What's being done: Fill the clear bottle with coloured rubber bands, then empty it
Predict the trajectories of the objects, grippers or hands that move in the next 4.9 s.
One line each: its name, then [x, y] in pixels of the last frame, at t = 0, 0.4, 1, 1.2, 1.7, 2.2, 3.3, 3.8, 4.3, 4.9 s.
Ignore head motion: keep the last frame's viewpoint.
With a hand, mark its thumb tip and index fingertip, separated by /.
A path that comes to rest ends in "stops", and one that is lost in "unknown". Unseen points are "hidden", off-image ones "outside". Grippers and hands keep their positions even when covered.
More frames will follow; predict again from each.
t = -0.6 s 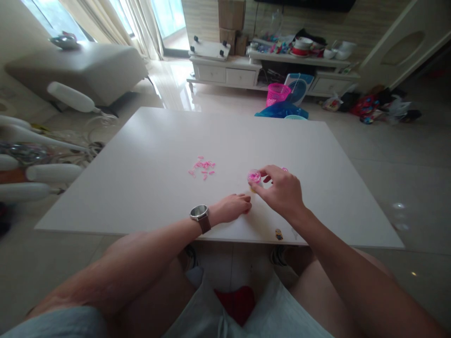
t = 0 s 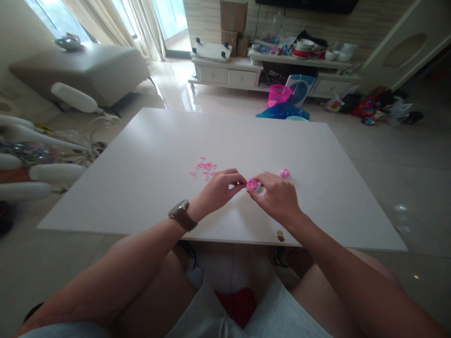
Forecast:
clear bottle of coloured rubber bands: [254, 188] [254, 189] [251, 191] [251, 192] [248, 198] [249, 189] [246, 190] [247, 191] stops
bunch of pink rubber bands: [209, 166] [209, 166] [209, 166] [209, 166] [209, 166] [209, 166] [209, 167] [207, 166] [238, 182] [244, 189]
left hand: [244, 184]/[246, 188] [247, 187]/[248, 188] [246, 197]/[250, 196] [247, 199]/[247, 199] [253, 204]/[242, 205] [246, 186]/[248, 191] [207, 168]/[210, 164] [206, 165]/[208, 167] [233, 179]/[235, 184] [245, 189]/[246, 193]
right hand: [251, 187]/[253, 184] [249, 188]/[251, 185] [250, 192]/[251, 189] [248, 195]/[249, 192] [251, 199]/[247, 199] [244, 189]/[248, 188] [247, 192]/[246, 188] stops

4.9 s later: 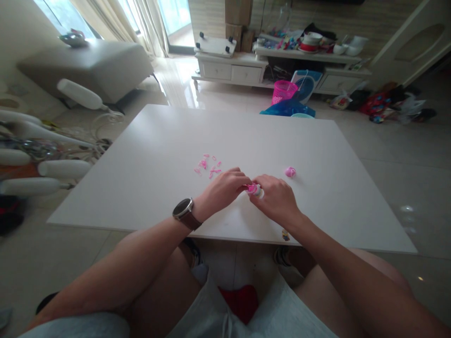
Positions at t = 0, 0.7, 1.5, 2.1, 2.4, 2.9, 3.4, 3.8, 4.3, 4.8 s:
clear bottle of coloured rubber bands: [255, 191] [256, 191] [267, 193] [261, 193] [257, 183] [246, 183] [243, 187] stops
bunch of pink rubber bands: [204, 164] [204, 164] [204, 164] [204, 164] [204, 164] [204, 164] [203, 165] [205, 164] [205, 167] [240, 177]
left hand: [251, 187]/[252, 191] [249, 188]/[253, 189] [239, 189]/[243, 192] [225, 183]/[227, 184] [224, 178]/[224, 178] [201, 175]/[202, 160] [200, 171]/[207, 153] [206, 165]/[209, 160] [208, 170]/[208, 167] [242, 173]/[242, 170]
right hand: [253, 189]/[253, 188] [255, 191]/[254, 190] [272, 191]/[267, 183] [265, 194]/[261, 191] [254, 188]/[254, 179] [244, 187]/[245, 180] [241, 191]/[241, 181] [240, 193]/[240, 183] [242, 194]/[242, 186] [241, 193]/[242, 186]

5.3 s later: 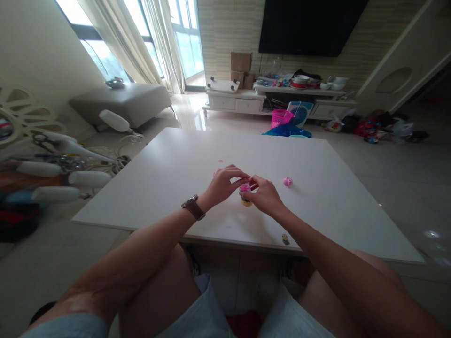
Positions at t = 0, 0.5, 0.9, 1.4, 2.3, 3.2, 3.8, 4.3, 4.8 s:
clear bottle of coloured rubber bands: [246, 195] [246, 195] [247, 195] [246, 195] [248, 196] [246, 194] [251, 188] stops
left hand: [248, 180]/[250, 181] [246, 179]/[251, 181] [245, 181]/[248, 184] [246, 183]/[245, 187] [246, 187]/[249, 187] [217, 170]/[217, 164] [223, 171]/[225, 172] [217, 179]/[219, 177] [220, 187]/[222, 182]
right hand: [241, 192]/[246, 187] [242, 191]/[247, 187] [242, 192]/[246, 188] [242, 193]/[245, 189] [244, 191]/[248, 188] [243, 192]/[249, 189] [249, 191]/[254, 189] stops

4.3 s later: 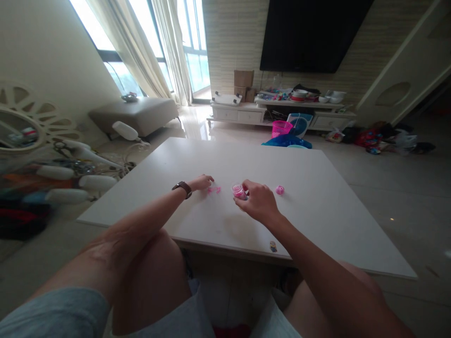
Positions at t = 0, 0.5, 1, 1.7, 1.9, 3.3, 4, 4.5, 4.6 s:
clear bottle of coloured rubber bands: [240, 194] [241, 194] [239, 196] [239, 196] [239, 196] [240, 203] [239, 200] [240, 203] [239, 203]
bunch of pink rubber bands: [212, 190] [214, 194] [211, 195] [214, 195] [214, 193] [235, 198] [235, 196] hidden hidden
left hand: [212, 186]/[214, 184] [214, 193]/[217, 188] [208, 199]/[210, 194] [213, 200]/[213, 193] [215, 199]/[215, 193] [236, 198]/[236, 201] [232, 195]/[238, 195] [237, 204]/[241, 205] [235, 196]/[237, 200]

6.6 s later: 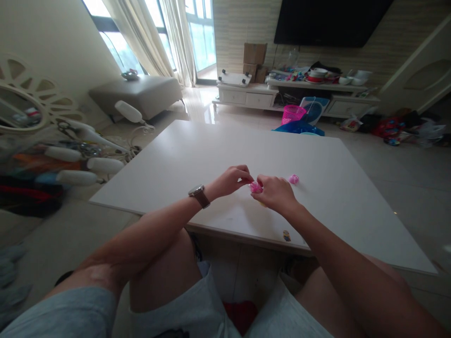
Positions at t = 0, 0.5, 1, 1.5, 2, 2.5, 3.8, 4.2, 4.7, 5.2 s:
clear bottle of coloured rubber bands: [256, 190] [258, 189] [260, 192] [259, 188] [253, 180] [252, 181] [251, 182] [250, 182] [251, 187] [252, 188]
pink bottle cap: [294, 179] [294, 179] [294, 179] [294, 179] [294, 179] [293, 178] [281, 161] [271, 167] stops
left hand: [254, 182]/[254, 184] [253, 182]/[255, 183] [258, 189]/[261, 182] [252, 178]/[256, 175] [256, 188]/[256, 173] [255, 187]/[253, 172] [255, 189]/[256, 172] [253, 189]/[257, 174] [256, 192]/[258, 179] [256, 193]/[258, 180]
right hand: [256, 190]/[259, 189] [256, 189]/[260, 187] [257, 186]/[260, 184] [254, 184]/[262, 182] [252, 175]/[256, 171] [290, 183]/[290, 178] [279, 163]/[281, 156] [269, 172]/[270, 160] [268, 169]/[266, 162] [279, 168]/[266, 161]

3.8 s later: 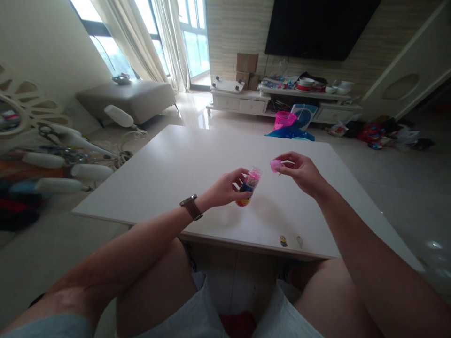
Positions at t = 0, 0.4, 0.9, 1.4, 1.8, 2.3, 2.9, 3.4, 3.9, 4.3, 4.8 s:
pink bottle cap: [276, 166] [267, 173] [265, 174] [265, 174] [265, 175] [265, 174] [266, 175] [265, 177] [264, 178] [264, 178] [263, 175]
left hand: [251, 195]/[252, 178] [249, 195]/[252, 180] [252, 198]/[254, 184] [253, 199]/[254, 186] [253, 199]/[255, 186] [251, 198]/[254, 183] [247, 194]/[253, 180] [245, 191]/[252, 190] [253, 193]/[250, 186] stops
right hand: [274, 168]/[276, 161] [265, 177]/[265, 166] [264, 175]/[262, 168] [275, 174]/[261, 166] [275, 178]/[261, 167] [270, 176]/[262, 170] [266, 179]/[262, 171] [267, 182]/[261, 171] [266, 183]/[260, 172] [265, 178]/[260, 175] [271, 165]/[264, 170]

